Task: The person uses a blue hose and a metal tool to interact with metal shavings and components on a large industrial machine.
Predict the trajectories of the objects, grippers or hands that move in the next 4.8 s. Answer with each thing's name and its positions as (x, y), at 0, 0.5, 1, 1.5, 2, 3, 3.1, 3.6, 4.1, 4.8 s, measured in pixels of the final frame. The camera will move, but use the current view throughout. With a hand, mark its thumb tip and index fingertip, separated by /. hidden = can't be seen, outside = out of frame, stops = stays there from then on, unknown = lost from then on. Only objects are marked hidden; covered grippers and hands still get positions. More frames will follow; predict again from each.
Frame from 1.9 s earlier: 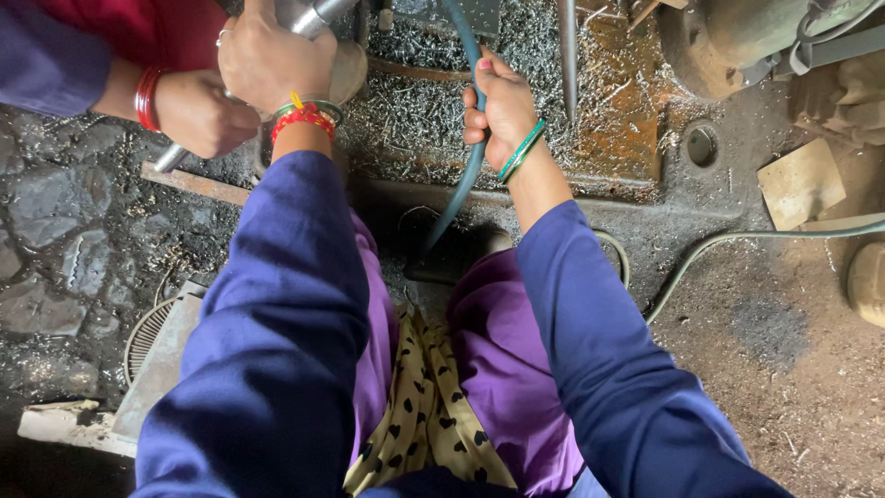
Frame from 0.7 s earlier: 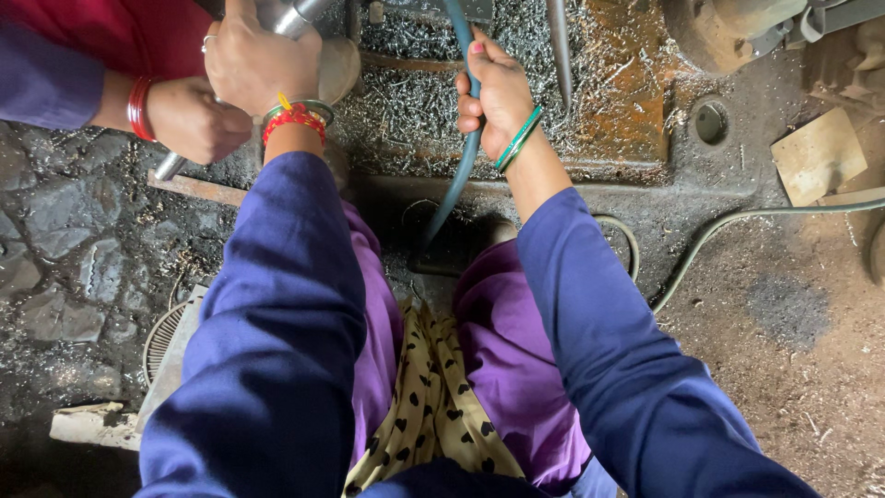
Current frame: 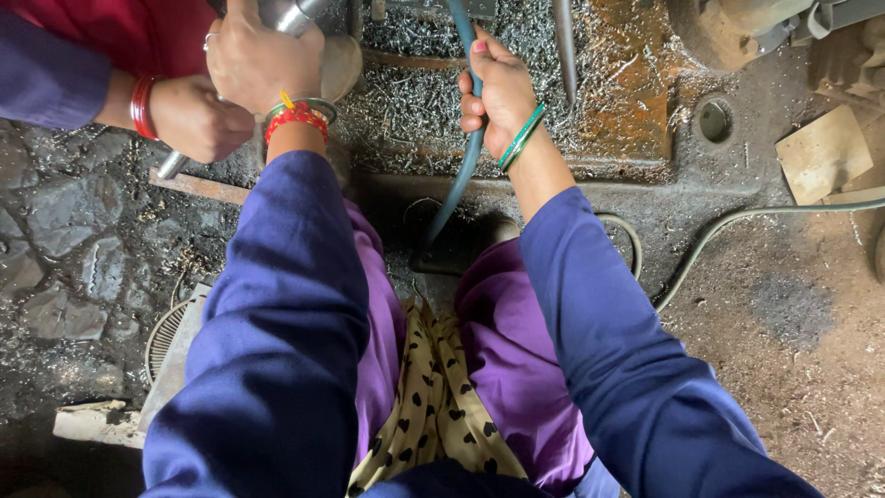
left hand: (292, 26)/(253, 4) (292, 24)/(257, 8) (294, 28)/(259, 22) stops
right hand: (479, 43)/(469, 20) (480, 41)/(470, 20) (481, 43)/(471, 21) (480, 42)/(471, 21) (481, 43)/(471, 22) (480, 44)/(471, 21) (480, 44)/(473, 22) (480, 43)/(465, 30) (479, 43)/(463, 32) (479, 43)/(464, 41)

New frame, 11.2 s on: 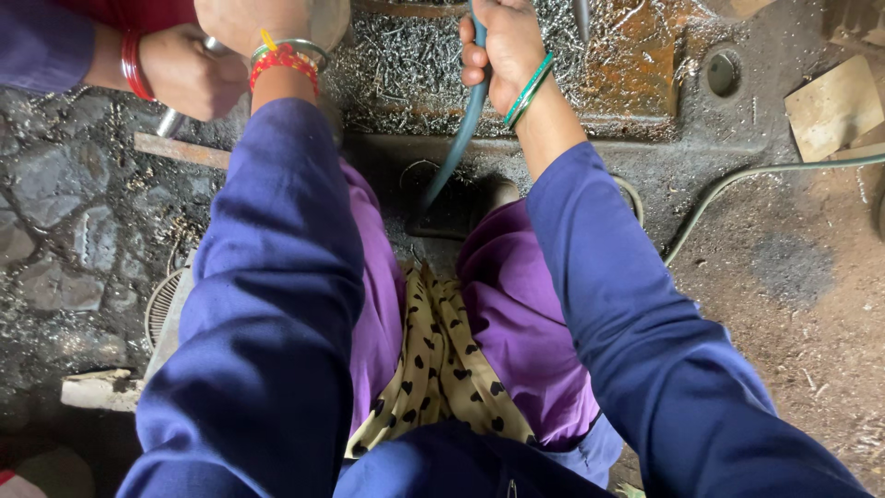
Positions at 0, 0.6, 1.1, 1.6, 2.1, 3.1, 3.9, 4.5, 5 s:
right hand: outside/(478, 7) outside outside outside outside outside/(482, 7) outside/(484, 24) (486, 7)/(480, 35) (487, 6)/(480, 31)

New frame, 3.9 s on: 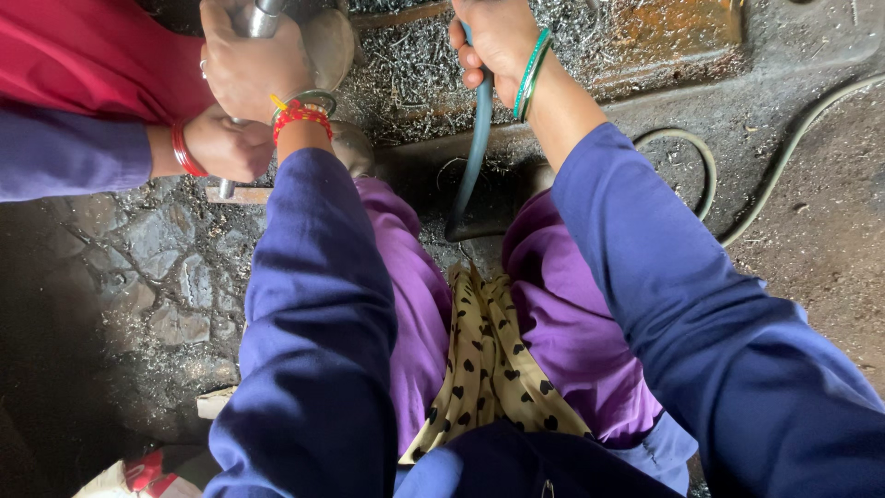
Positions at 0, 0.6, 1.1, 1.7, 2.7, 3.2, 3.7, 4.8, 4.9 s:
left hand: (270, 17)/outside (271, 25)/(221, 11) (267, 21)/(217, 8) (268, 22)/(217, 10) (269, 19)/(218, 11) (270, 18)/(219, 11) stops
right hand: outside/(461, 20) (460, 1)/(462, 32) (461, 0)/(460, 28) outside/(459, 27) (457, 1)/(457, 36) stops

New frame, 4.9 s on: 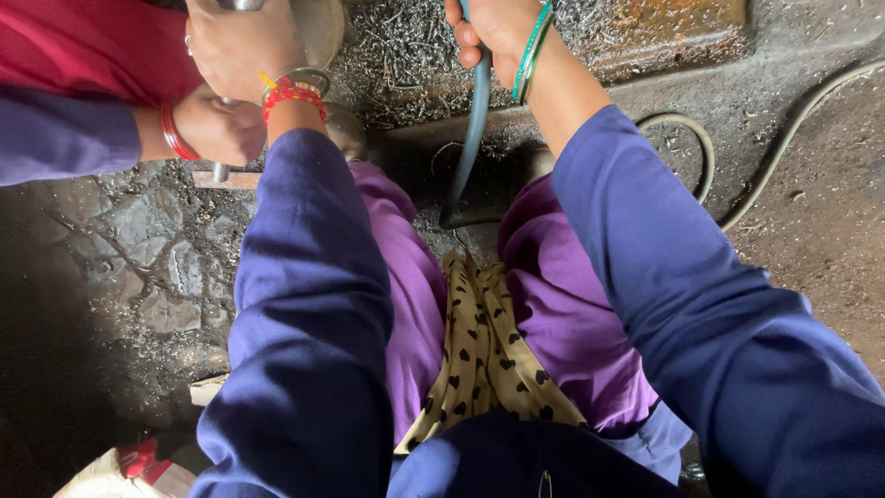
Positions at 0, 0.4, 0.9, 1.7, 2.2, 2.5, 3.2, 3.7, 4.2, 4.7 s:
blue hose: (481, 79) (482, 79) (483, 78) (478, 73) (473, 72) (476, 66) (477, 57) (477, 53) (471, 56) (465, 53)
steel lever handle: (236, 57) (238, 58) (240, 57) (248, 56) (252, 58) (254, 58) (256, 65) stops
left hand: outside outside outside outside outside outside (270, 7)/outside (264, 5)/outside (263, 6)/(239, 2) (267, 11)/(242, 5)
right hand: outside/(454, 12) outside/(456, 10) outside/(456, 5) outside outside outside outside outside outside outside

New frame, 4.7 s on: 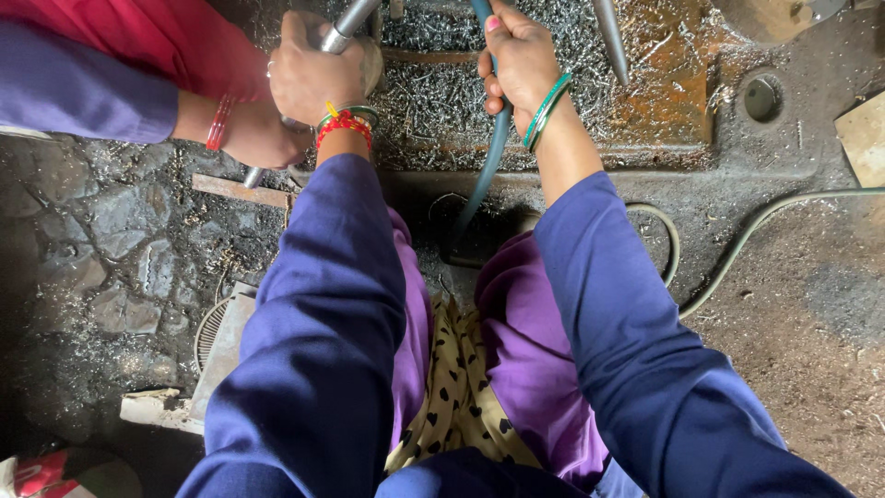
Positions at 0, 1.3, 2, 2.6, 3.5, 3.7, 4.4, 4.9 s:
left hand: (339, 41)/(319, 30) (340, 37)/(317, 28) (337, 36)/(320, 31) (353, 36)/(316, 37) (347, 32)/(317, 46) (349, 29)/(317, 42) (365, 57)/(299, 17) (402, 82)/(325, 4)
right hand: (491, 21)/outside (488, 18)/(476, 36) (489, 22)/(474, 34) (487, 19)/(477, 41) (492, 24)/(487, 43) (491, 24)/(486, 51) (491, 32)/(480, 8) (488, 33)/(478, 13)

